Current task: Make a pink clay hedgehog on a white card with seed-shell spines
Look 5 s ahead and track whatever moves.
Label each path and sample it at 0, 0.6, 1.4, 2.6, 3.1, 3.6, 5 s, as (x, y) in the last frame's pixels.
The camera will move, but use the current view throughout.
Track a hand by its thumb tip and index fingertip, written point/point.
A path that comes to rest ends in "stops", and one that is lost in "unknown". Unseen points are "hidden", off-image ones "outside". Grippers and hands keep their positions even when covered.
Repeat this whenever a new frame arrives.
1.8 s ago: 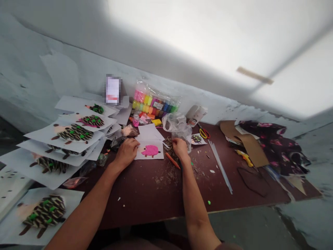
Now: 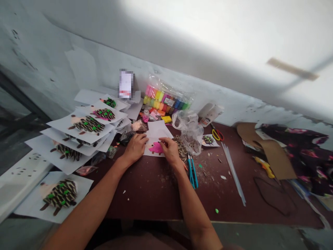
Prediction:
right hand: (160, 142)/(157, 141) (158, 142)/(154, 143) (157, 140)/(156, 141) (157, 142)/(154, 142) (156, 142)/(153, 142) (156, 142)/(153, 143) (176, 141)/(173, 140)

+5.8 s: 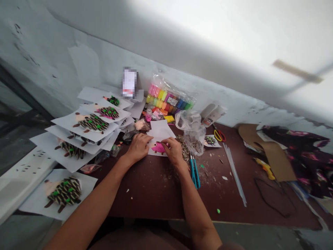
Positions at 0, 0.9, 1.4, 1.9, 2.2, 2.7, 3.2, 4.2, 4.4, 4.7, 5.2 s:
right hand: (162, 143)/(159, 143) (160, 143)/(157, 143) (159, 144)/(157, 144) (176, 141)/(173, 140) (180, 142)/(177, 141) (180, 140)/(177, 140) (164, 143)/(163, 142) (161, 145)/(159, 145) stops

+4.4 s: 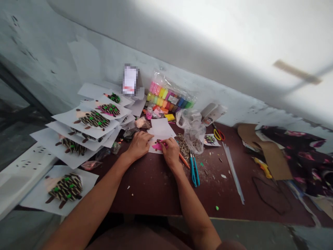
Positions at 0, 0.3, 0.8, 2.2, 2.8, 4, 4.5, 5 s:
right hand: (161, 142)/(160, 143) (161, 142)/(160, 143) (161, 143)/(160, 144) (181, 142)/(179, 142) (168, 140)/(167, 141) (183, 142)/(180, 143) stops

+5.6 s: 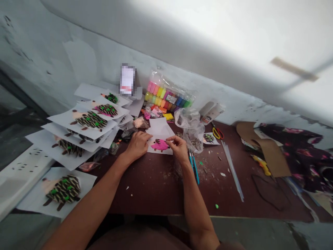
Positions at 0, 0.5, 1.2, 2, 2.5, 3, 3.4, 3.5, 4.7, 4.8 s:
left hand: (145, 143)/(153, 138) (145, 142)/(153, 137) (146, 143)/(155, 141) (148, 143)/(157, 143) (148, 143)/(157, 144) (145, 141)/(153, 140) stops
right hand: (166, 140)/(167, 142) (161, 142)/(158, 142) (160, 143)/(158, 144) (159, 144)/(159, 144) (159, 144)/(159, 145) (171, 140)/(169, 140) (180, 135)/(177, 134) (178, 135)/(176, 133) (178, 137)/(175, 137) (174, 138)/(173, 139)

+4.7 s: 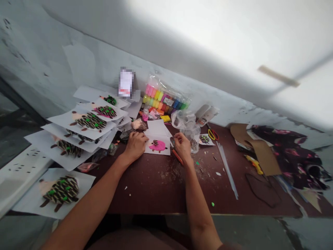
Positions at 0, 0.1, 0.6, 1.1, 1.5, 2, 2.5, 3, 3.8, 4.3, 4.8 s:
left hand: (143, 142)/(149, 142) (143, 141)/(150, 141) (153, 143)/(156, 145) (146, 142)/(151, 142) (147, 142)/(151, 143) (148, 144)/(153, 145) (149, 144)/(154, 146) (149, 145)/(154, 146) (146, 143)/(152, 143) stops
right hand: (175, 138)/(173, 138) (171, 139)/(170, 140) (155, 145)/(155, 147) (159, 146)/(156, 145) (157, 146)/(155, 146) (156, 146)/(155, 145) (156, 145)/(155, 146) (156, 146)/(155, 146) (177, 140)/(176, 141) (177, 141)/(175, 141) (160, 146)/(156, 146)

